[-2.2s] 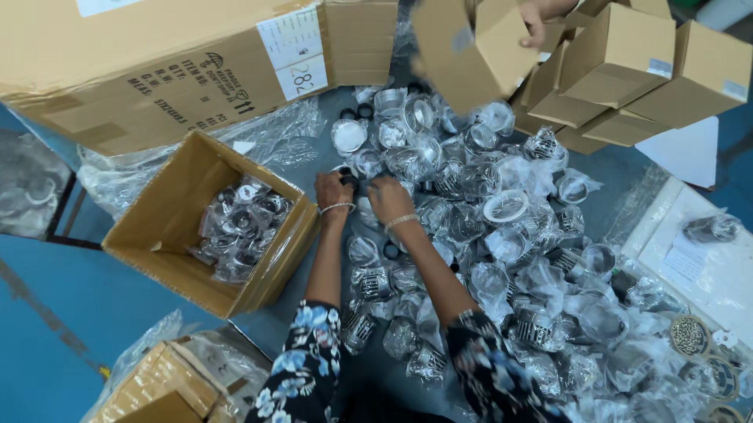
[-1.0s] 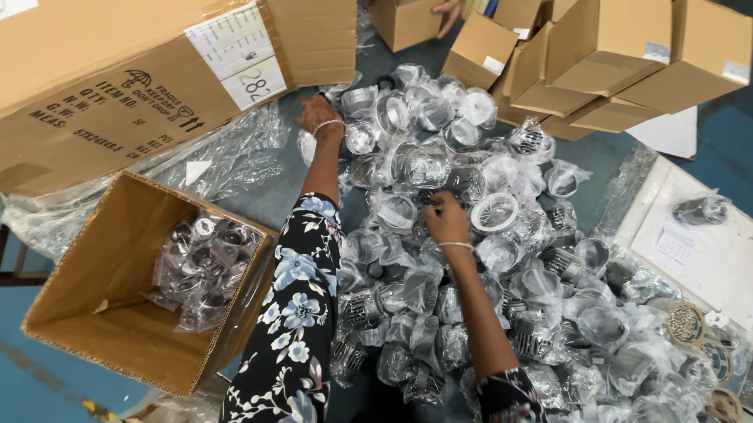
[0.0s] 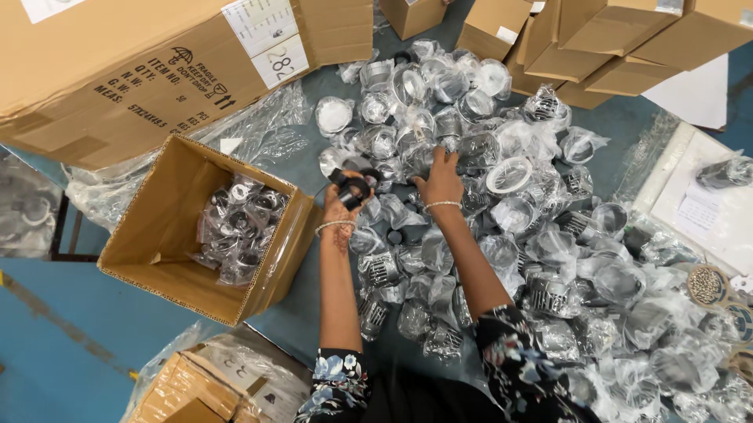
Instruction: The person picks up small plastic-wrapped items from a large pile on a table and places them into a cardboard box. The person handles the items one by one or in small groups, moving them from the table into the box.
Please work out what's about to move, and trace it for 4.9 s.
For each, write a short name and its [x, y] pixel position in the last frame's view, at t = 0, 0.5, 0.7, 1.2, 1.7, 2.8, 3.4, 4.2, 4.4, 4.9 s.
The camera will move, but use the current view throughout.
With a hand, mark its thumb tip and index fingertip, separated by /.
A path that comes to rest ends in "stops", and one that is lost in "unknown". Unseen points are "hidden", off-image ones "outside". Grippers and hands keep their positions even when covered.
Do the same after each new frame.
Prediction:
bunch of black plastic rings: [353, 186] [356, 193] [352, 199] [350, 195] [346, 198] [358, 193] outside outside hidden hidden
small bunch of black plastic rings: hidden hidden hidden [394, 183] [387, 192] [397, 216] [403, 208] [397, 181] [307, 271] outside
left hand: [360, 185]/[357, 175] [364, 190]/[359, 177] [356, 192]/[351, 181] [355, 187]/[350, 177] [350, 191]/[345, 179] [361, 186]/[358, 172] outside outside outside outside
right hand: [414, 179]/[434, 153] [414, 193]/[410, 192] [410, 189]/[405, 178] [403, 184]/[402, 169] [396, 190]/[389, 179] [388, 226]/[390, 202] [381, 215]/[386, 198] [384, 189]/[385, 179] [325, 292]/[313, 268] outside

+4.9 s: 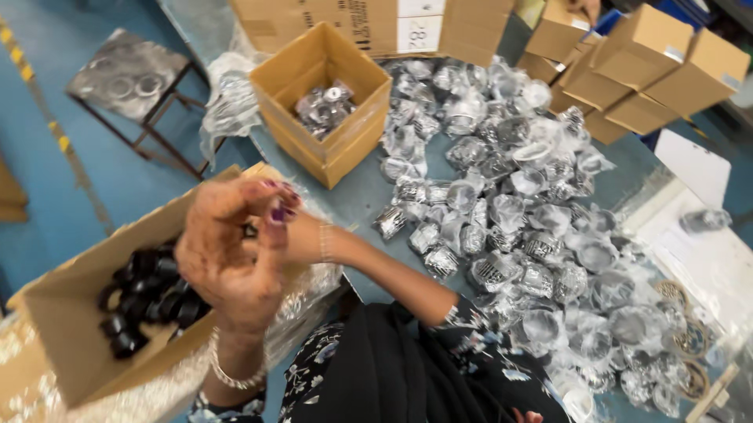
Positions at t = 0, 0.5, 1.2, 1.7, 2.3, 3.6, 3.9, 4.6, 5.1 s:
pair of black plastic rings: hidden hidden [474, 203] hidden hidden [164, 236] [151, 314] [156, 290] hidden
left hand: [281, 199]/[269, 186] [487, 180]/[480, 158] [474, 192]/[476, 190] [395, 96]/[388, 101] [393, 94]/[388, 97] [160, 240]/[158, 224] [157, 310]/[147, 291] [177, 286]/[149, 274] [400, 182]/[397, 168]
right hand: [249, 246]/[233, 228] [468, 194]/[471, 184] [466, 201]/[474, 200] [481, 203]/[481, 206] [482, 200]/[494, 198] [499, 219]/[501, 218] [458, 172]/[456, 169] [392, 69]/[394, 55] [416, 199]/[420, 174]

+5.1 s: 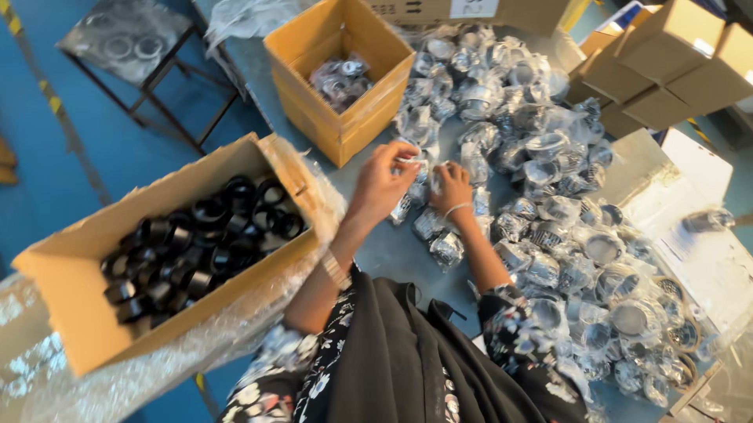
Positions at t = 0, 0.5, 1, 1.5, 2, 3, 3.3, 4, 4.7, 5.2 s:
plastic-wrapped silver ring: hidden [472, 170] [467, 175] [461, 193] [483, 184] [488, 312] [468, 374] [475, 377] hidden hidden
left hand: [414, 165]/[411, 150] [422, 184]/[396, 159] [385, 165]/[379, 162] [459, 180]/[452, 168] [476, 189]/[477, 174] [524, 256]/[525, 255] [490, 344]/[480, 353] [499, 309]/[497, 314] [518, 94]/[527, 63] [537, 122]/[549, 100]
right hand: [425, 184]/[431, 158] [430, 223]/[436, 209] [459, 184]/[468, 177] [473, 211]/[486, 210] [485, 192]/[498, 184] [506, 334]/[514, 316] [484, 381]/[496, 379] [494, 385]/[530, 385] [506, 321]/[524, 313] [511, 347]/[526, 343]

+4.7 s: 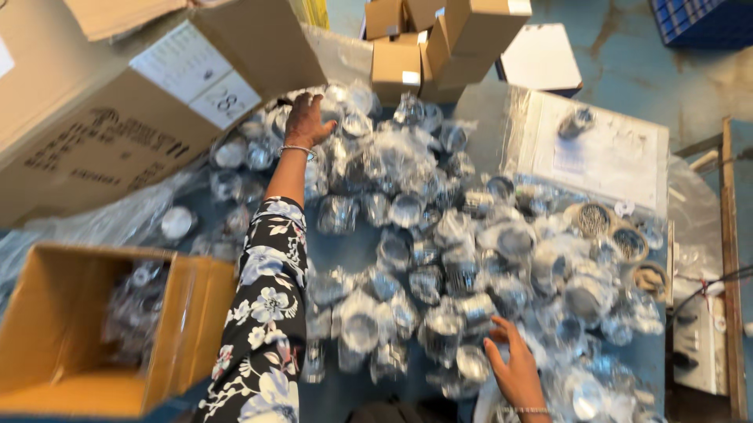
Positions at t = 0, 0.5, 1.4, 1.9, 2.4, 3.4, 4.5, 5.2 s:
bunch of plastic-wrapped white trims: hidden [373, 113] [363, 184] [403, 253] [379, 255] [464, 260] [462, 251] [474, 259]
plastic-wrapped wide white ring: [396, 180] [396, 180] [396, 180] [396, 180] [396, 180] [327, 221] [405, 217] hidden
left hand: [341, 122]/[325, 89] [379, 127]/[374, 96] [357, 170]/[358, 166] [387, 254]/[393, 245] [348, 279]/[355, 260] [353, 216]/[344, 211] [402, 224]/[403, 204] [418, 258]/[402, 244]
right hand: [487, 344]/[496, 320] [510, 343]/[519, 324] [468, 335]/[472, 310] [440, 312]/[439, 294] [388, 271]/[396, 261] [480, 276]/[473, 264] [461, 257]/[466, 244] [474, 267]/[481, 252]

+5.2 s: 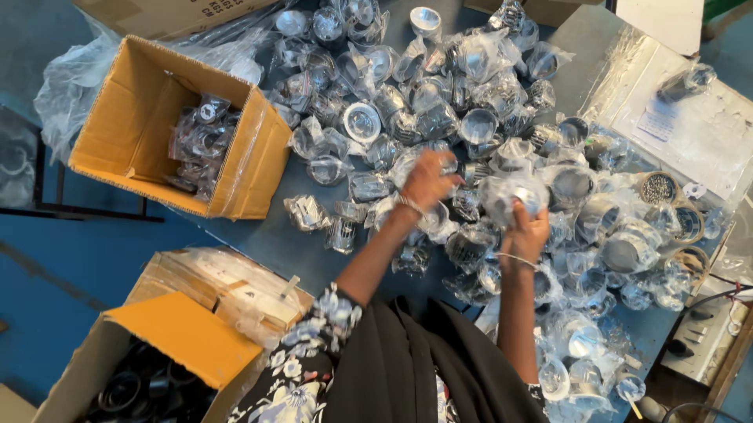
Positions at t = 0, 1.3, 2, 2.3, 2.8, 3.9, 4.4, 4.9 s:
bunch of plastic-wrapped white trims: [514, 200] [504, 207] [646, 411] [588, 321] [563, 317] [563, 317] hidden hidden
plastic-wrapped white and chrome trim: [362, 121] [363, 121] [365, 117] [464, 243] [502, 347] hidden hidden hidden
plastic-wrapped round white trim: hidden hidden hidden hidden hidden hidden [369, 85] [385, 70]
left hand: [460, 181]/[447, 164] [398, 136]/[395, 127] [358, 123]/[352, 119] [425, 235]/[428, 229] [472, 345]/[471, 338] [495, 283]/[501, 274] [372, 87]/[368, 75] [389, 80]/[381, 64]
right hand: [517, 202]/[528, 190] [496, 227]/[518, 204] outside/[667, 422] [567, 340]/[600, 337] [495, 296]/[531, 289] [539, 354]/[572, 363] [541, 253]/[571, 242] [441, 91]/[443, 81]

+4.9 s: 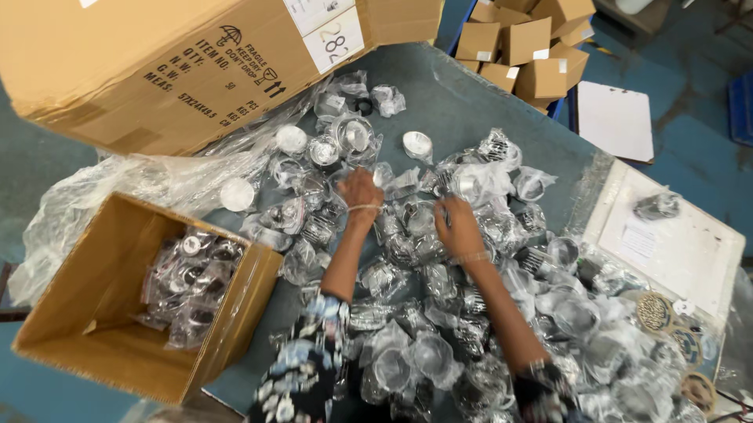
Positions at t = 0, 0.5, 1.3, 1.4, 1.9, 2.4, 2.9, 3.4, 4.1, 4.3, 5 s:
plastic-wrapped round white trim: [376, 179] [373, 206] [563, 317] [570, 325] [569, 337] [565, 342] [579, 362] [590, 400] outside outside outside
small clear plastic packet: hidden hidden hidden hidden hidden hidden [358, 191] [361, 187] [206, 146] hidden hidden
open cardboard box of bagged parts: [147, 300] [147, 300] [147, 300] [147, 300] [147, 300] [147, 300] [147, 300] [147, 300] [147, 300] [147, 300] [116, 285]
left hand: [380, 188]/[373, 173] [369, 207]/[364, 196] [432, 193]/[427, 163] [429, 190]/[426, 166] [398, 177]/[400, 178] [381, 165]/[367, 167] [378, 190]/[374, 183] [374, 173]/[381, 166] [243, 144]/[190, 127] [243, 240]/[208, 210] [167, 274]/[136, 242]
right hand: [435, 212]/[436, 201] [403, 162]/[407, 157] [578, 330]/[577, 324] [585, 340]/[585, 335] [580, 352]/[576, 334] [576, 355]/[573, 337] [594, 378]/[589, 361] [607, 414]/[604, 395] outside outside outside

